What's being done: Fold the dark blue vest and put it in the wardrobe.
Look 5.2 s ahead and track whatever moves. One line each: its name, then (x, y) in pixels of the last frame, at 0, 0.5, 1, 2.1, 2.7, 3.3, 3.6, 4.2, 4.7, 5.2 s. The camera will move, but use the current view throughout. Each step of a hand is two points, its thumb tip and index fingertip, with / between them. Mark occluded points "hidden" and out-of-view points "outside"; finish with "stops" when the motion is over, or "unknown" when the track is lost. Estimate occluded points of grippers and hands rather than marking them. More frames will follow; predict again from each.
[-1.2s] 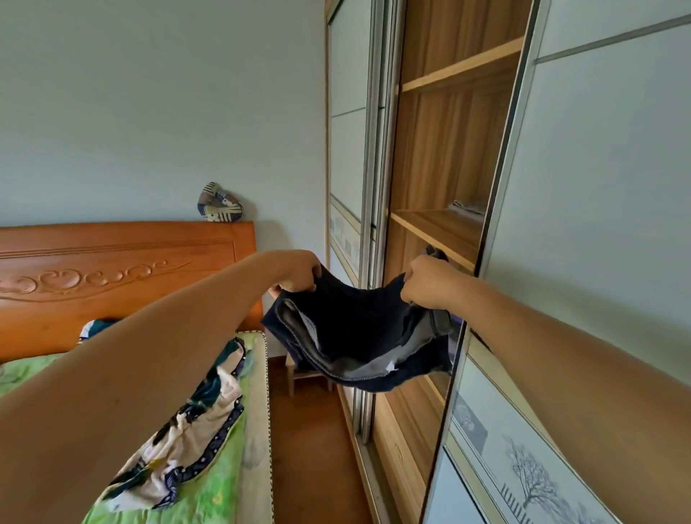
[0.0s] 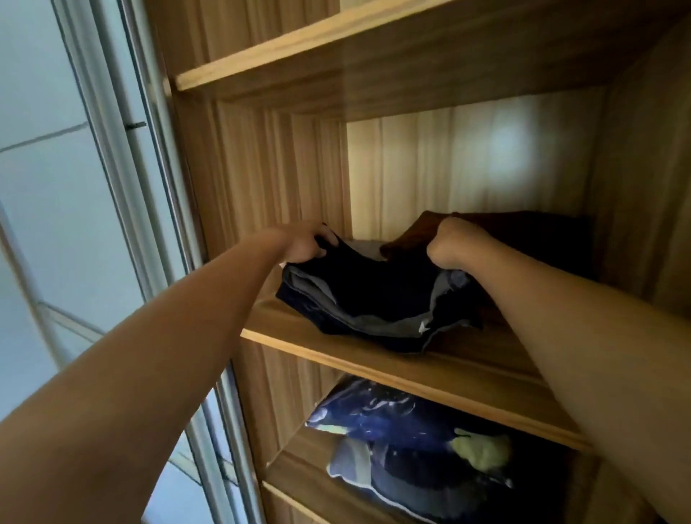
dark blue vest: (376, 294) (423, 217) (447, 185) (478, 233) (485, 229) stops
white sliding wardrobe door: (157, 221) (157, 221) (157, 221) (157, 221) (157, 221) (157, 221) (157, 221) (125, 261) (132, 260) (164, 245)
right hand: (440, 255)/(444, 252) (476, 198)/(486, 202) (530, 145)/(538, 148) (471, 226)/(503, 215) (456, 242)/(469, 246) (331, 347)/(350, 348) (311, 420)/(332, 411) (202, 289)/(184, 261) (190, 251)/(188, 230) (257, 217)/(240, 145)

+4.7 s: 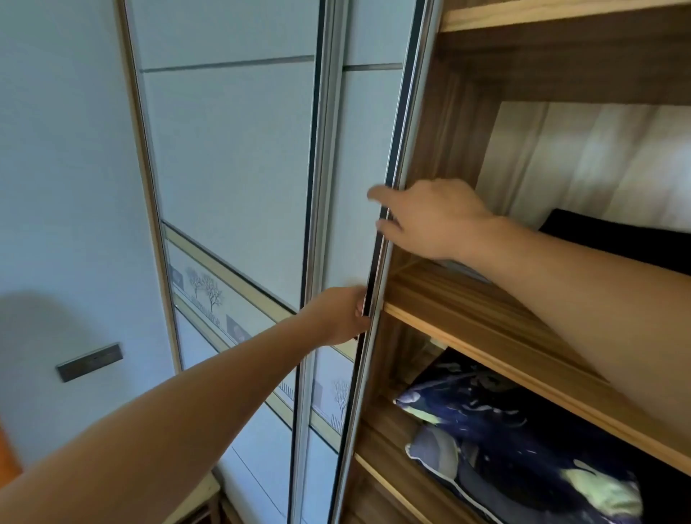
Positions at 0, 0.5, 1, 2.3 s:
white sliding wardrobe door: (356, 216) (432, 213) (535, 220) (677, 298)
left hand: (369, 318)/(370, 303) (458, 329)/(444, 300) (517, 369)/(567, 270) outside
right hand: (380, 215)/(375, 191) (493, 198)/(504, 112) (688, 242)/outside outside

